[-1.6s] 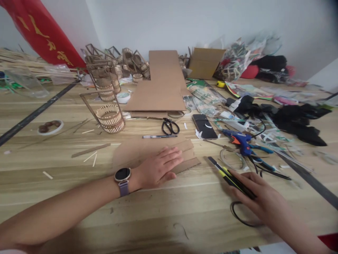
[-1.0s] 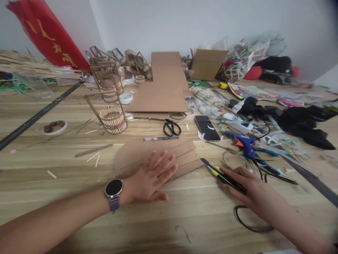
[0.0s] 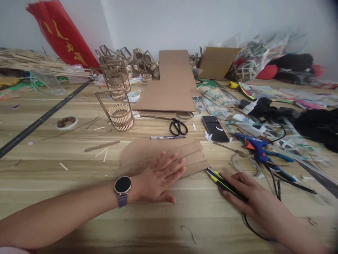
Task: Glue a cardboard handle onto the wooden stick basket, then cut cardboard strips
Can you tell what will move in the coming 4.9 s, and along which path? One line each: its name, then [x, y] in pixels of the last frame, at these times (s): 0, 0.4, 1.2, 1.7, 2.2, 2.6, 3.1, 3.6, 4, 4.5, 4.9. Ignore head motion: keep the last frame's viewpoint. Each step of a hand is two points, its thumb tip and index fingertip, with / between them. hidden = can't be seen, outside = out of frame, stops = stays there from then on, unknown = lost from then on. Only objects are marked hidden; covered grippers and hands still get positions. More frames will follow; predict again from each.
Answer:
yellow and black utility knife: [227, 185] [225, 184] [222, 189] [216, 183] [214, 184] [210, 185] [208, 189] [204, 191] [203, 189] [204, 189] [201, 188]
left hand: [177, 206]/[186, 169] [178, 204]/[185, 171] [179, 206]/[187, 177] [175, 196]/[181, 171] [176, 196]/[182, 172] unknown
right hand: [223, 188]/[216, 174] [226, 189]/[216, 174] [223, 196]/[213, 179] [216, 188]/[207, 175] [215, 190]/[206, 177] [212, 190]/[205, 177] [210, 193]/[202, 179] [206, 196]/[198, 180] [205, 193]/[197, 178] [205, 193]/[197, 180] [205, 195]/[197, 182]

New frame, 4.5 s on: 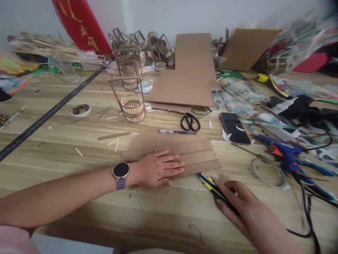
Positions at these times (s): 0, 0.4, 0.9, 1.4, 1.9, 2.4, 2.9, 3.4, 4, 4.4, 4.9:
yellow and black utility knife: [217, 192] [213, 190] [208, 193] [203, 194] [198, 194] [192, 194] [189, 195] [184, 198] [179, 197] [173, 198] [167, 198]
left hand: [172, 185]/[184, 171] [172, 185]/[184, 171] [172, 185]/[183, 172] [172, 184]/[183, 170] [173, 183]/[183, 170] [172, 181]/[183, 170] [172, 180]/[183, 169] [172, 179]/[183, 170] [172, 177]/[182, 170] stops
right hand: [218, 196]/[209, 182] [217, 198]/[208, 183] [213, 200]/[204, 183] [207, 200]/[198, 182] [201, 201]/[194, 183] [197, 201]/[190, 184] [194, 203]/[186, 186] [188, 203]/[179, 186] [184, 204]/[175, 188] [181, 203]/[172, 189] [175, 202]/[166, 190]

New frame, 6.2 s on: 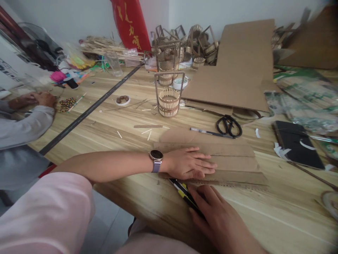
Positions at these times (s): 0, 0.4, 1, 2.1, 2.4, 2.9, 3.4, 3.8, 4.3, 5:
yellow and black utility knife: [186, 197] [184, 196] [180, 194] [178, 197] [178, 196] [190, 201] [189, 195] [192, 203] [224, 149] [219, 153]
thin cardboard strip: hidden hidden hidden hidden hidden [217, 184] [215, 182] [217, 183] [210, 180] [207, 181]
left hand: [204, 178]/[214, 173] [205, 179]/[214, 172] [204, 179]/[215, 173] [202, 179]/[215, 175] [203, 179]/[215, 175] [177, 150]/[185, 152] [161, 174]/[163, 175] [168, 178]/[168, 174] [166, 168]/[163, 176] [163, 164]/[160, 174]
right hand: [196, 204]/[186, 187] [191, 203]/[182, 187] [186, 199]/[177, 182] [185, 205]/[176, 188] [187, 205]/[177, 187] [195, 208]/[181, 191] [194, 204]/[180, 192] [199, 216]/[185, 199] [227, 156]/[222, 146] [163, 167]/[154, 165]

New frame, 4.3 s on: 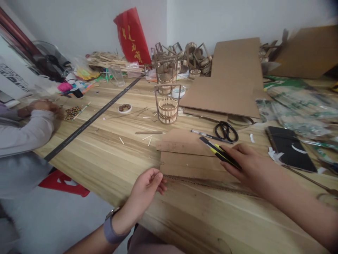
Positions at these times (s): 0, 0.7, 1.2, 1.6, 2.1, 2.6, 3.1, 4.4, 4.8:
yellow and black utility knife: [220, 153] [227, 146] stops
wide cardboard strip: [202, 150] [202, 150] [202, 150] [202, 150] [202, 150] [202, 150] [202, 150] [220, 174] [215, 175]
thin cardboard strip: [209, 184] [206, 186] [208, 201] [219, 203] [199, 178] [211, 138] [225, 139] stops
left hand: [166, 172]/[163, 180] [164, 168]/[160, 179] [160, 179]/[152, 190] [165, 175]/[158, 183] [167, 167]/[160, 173] [169, 177]/[170, 170] [157, 168]/[174, 167] [179, 165]/[189, 161] [172, 166]/[183, 160]
right hand: [223, 161]/[219, 151] [164, 171]/[155, 170] [164, 173]/[156, 170] [198, 174]/[190, 176] [237, 184]/[238, 196] [249, 144]/[243, 146] [264, 190]/[260, 199] [255, 181]/[247, 183] [252, 191]/[243, 179]

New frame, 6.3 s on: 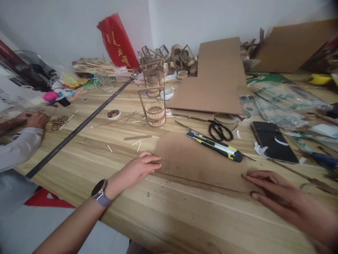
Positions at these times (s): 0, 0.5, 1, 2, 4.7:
clear and black pen: [210, 139] [210, 139] [210, 139] [210, 139] outside
wide cardboard strip: [201, 176] [203, 175] [206, 174] stops
left hand: [154, 168]/[164, 167] [152, 168]/[162, 169] [150, 169]/[162, 169] [192, 170]/[220, 181] [193, 172]/[229, 185]
right hand: [253, 192]/[239, 177] [252, 191]/[239, 177] [253, 192]/[238, 178] [252, 191]/[238, 178] outside/[318, 175]

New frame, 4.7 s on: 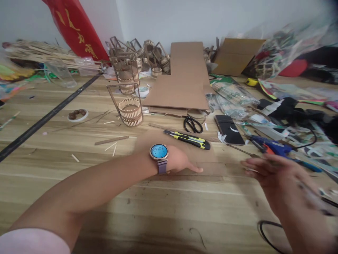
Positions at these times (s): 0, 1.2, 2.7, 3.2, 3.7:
clear and black pen: [301, 185] [228, 172] [226, 188] [220, 189] [226, 188]
left hand: [172, 167]/[202, 171] [169, 165]/[201, 171] [178, 169]/[204, 170] [180, 169]/[204, 170] [183, 168]/[205, 169]
right hand: [272, 166]/[255, 152] [220, 174]/[218, 179] [199, 179]/[196, 180] [194, 179]/[192, 182] [198, 179]/[197, 181]

